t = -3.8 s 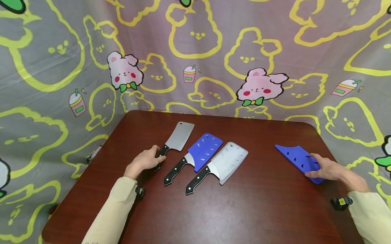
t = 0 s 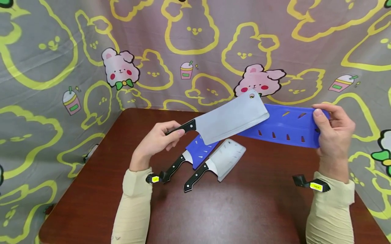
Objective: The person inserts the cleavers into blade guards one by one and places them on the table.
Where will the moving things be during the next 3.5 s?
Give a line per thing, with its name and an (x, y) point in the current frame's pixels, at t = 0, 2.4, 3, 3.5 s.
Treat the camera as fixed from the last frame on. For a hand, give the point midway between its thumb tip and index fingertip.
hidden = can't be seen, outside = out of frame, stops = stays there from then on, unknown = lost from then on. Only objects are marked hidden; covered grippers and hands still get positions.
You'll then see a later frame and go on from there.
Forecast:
steel cleaver with black handle: (221, 121) (238, 152) (222, 121) (220, 119)
blue plastic blade guard: (285, 125) (280, 130) (301, 127) (299, 128)
left hand: (182, 134) (204, 145) (183, 132) (181, 131)
right hand: (317, 108) (317, 113) (338, 109) (336, 110)

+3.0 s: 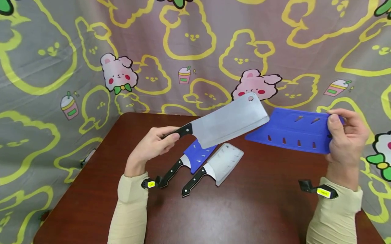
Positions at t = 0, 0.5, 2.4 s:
steel cleaver with black handle: (219, 125) (217, 122) (227, 148)
blue plastic blade guard: (296, 130) (295, 132) (252, 147)
left hand: (181, 136) (179, 135) (200, 153)
right hand: (332, 113) (330, 113) (273, 126)

